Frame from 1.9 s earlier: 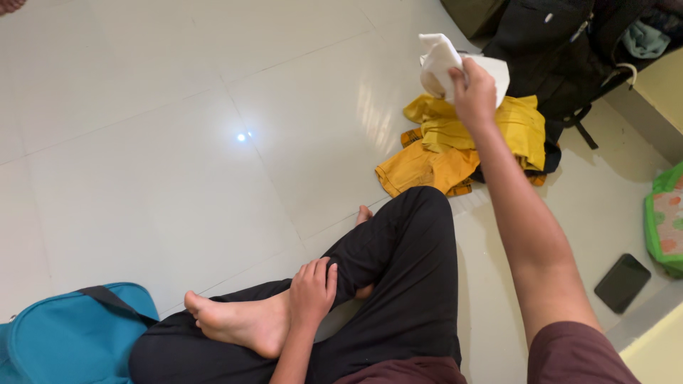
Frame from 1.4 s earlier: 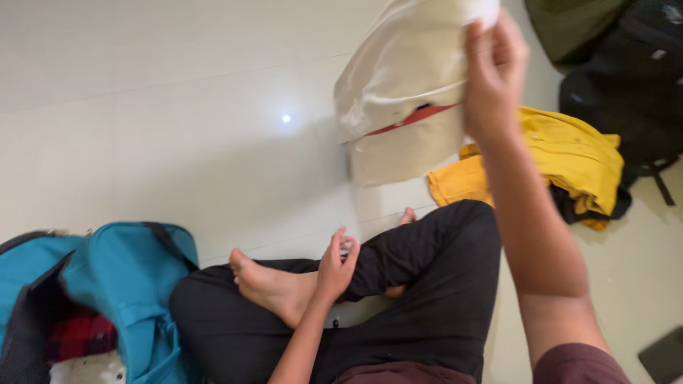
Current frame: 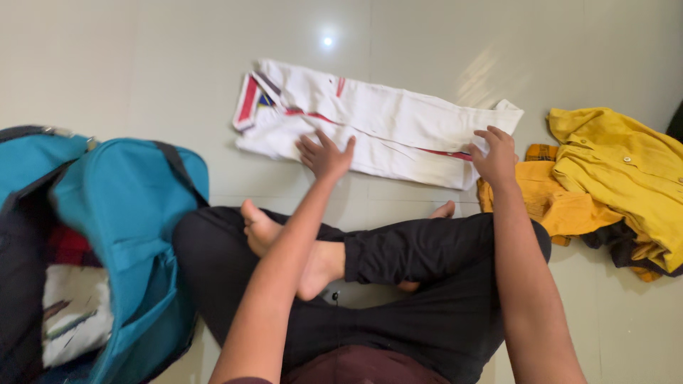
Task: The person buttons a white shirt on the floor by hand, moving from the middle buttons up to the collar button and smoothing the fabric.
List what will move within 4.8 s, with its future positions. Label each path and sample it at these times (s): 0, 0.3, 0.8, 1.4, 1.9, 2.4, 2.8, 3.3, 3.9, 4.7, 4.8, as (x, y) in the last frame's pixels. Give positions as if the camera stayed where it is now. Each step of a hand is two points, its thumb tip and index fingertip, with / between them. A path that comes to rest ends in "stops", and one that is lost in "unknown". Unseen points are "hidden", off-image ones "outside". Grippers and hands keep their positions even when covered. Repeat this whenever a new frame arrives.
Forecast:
white long-sleeved shirt with red trim: (376, 128) (356, 82) (322, 65) (316, 73) (328, 82) (378, 160) (337, 155) (375, 174) (638, 136) (435, 332) outside
left hand: (354, 138)/(314, 128) (322, 95)/(303, 59) (330, 91)/(287, 87) (336, 140)/(330, 124) (342, 148)/(338, 148) (307, 170)/(256, 96) (351, 219)/(348, 179) (231, 132)/(232, 95) (502, 216)/(446, 83) (467, 176)/(585, 163) (532, 220)/(651, 223)
right hand: (470, 148)/(475, 134) (441, 160)/(461, 112) (426, 134)/(433, 123) (437, 152)/(427, 155) (413, 160)/(417, 154) (483, 148)/(478, 123) (381, 220)/(387, 179) (568, 91)/(554, 75) unknown

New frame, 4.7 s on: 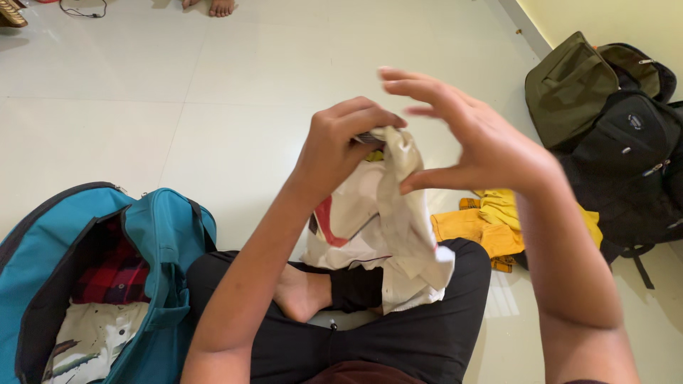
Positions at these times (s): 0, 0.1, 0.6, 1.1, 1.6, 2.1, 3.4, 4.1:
white long-sleeved shirt with red trim: (379, 219) (377, 217) (401, 198) (434, 143) (421, 140) (371, 299) (338, 146) (341, 185)
left hand: (374, 141)/(393, 119) (389, 140)/(397, 117) (370, 226)/(379, 184) (315, 159)/(319, 152) (246, 90)/(208, 41) (100, 276)/(109, 276) (317, 222)/(307, 204) (315, 248)/(296, 247)
right hand: (410, 177)/(405, 101) (399, 182)/(386, 97) (443, 112)/(475, 115) (534, 33)/(566, 37) (619, 77)/(642, 71) (570, 119)/(580, 108) (376, 207)/(381, 190) (376, 266)/(388, 261)

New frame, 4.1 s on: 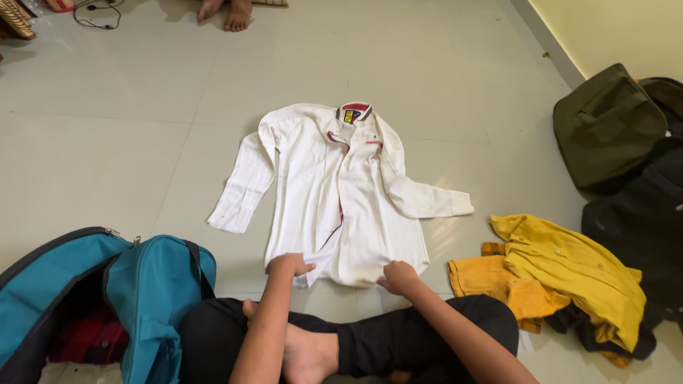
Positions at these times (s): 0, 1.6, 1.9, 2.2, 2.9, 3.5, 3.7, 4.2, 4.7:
white long-sleeved shirt with red trim: (344, 197) (347, 228) (346, 236) (346, 231) (342, 210) (341, 209) (340, 207) (325, 206) (320, 199)
left hand: (315, 265)/(296, 263) (339, 289)/(326, 258) (340, 290)/(328, 262) (332, 284)/(332, 280) (329, 296)/(332, 294) (353, 299)/(335, 296) (357, 296)/(341, 294) (367, 287)/(355, 290) (366, 288)/(355, 289)

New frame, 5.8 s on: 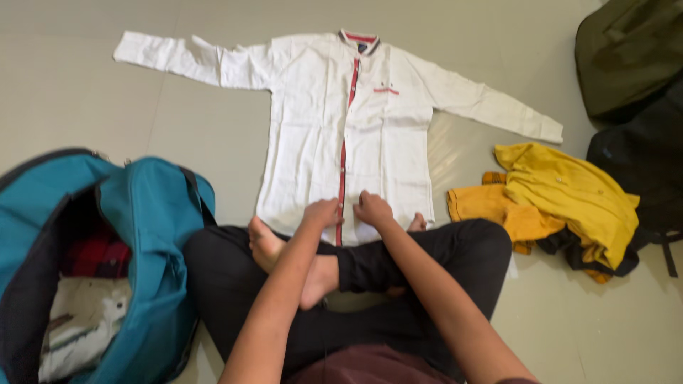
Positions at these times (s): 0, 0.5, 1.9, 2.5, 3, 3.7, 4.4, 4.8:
left hand: (343, 223)/(337, 208) (329, 213)/(330, 204) (338, 214)/(339, 212) (350, 216)/(349, 213) (351, 211)/(348, 207) (357, 216)/(336, 205) (352, 229)/(341, 221) (354, 225)/(343, 224)

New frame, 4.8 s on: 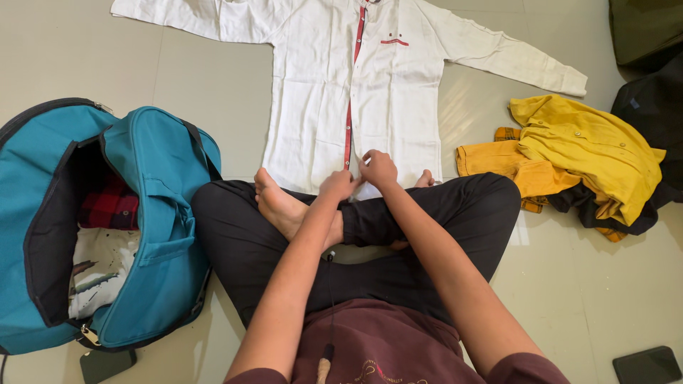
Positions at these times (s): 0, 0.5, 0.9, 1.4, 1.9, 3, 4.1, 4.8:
left hand: (362, 185)/(351, 185) (360, 182)/(346, 175) (356, 181)/(349, 177) (354, 184)/(346, 171) (355, 184)/(354, 165) (345, 174)/(345, 162) (352, 164)/(348, 163) (348, 161)/(347, 162)

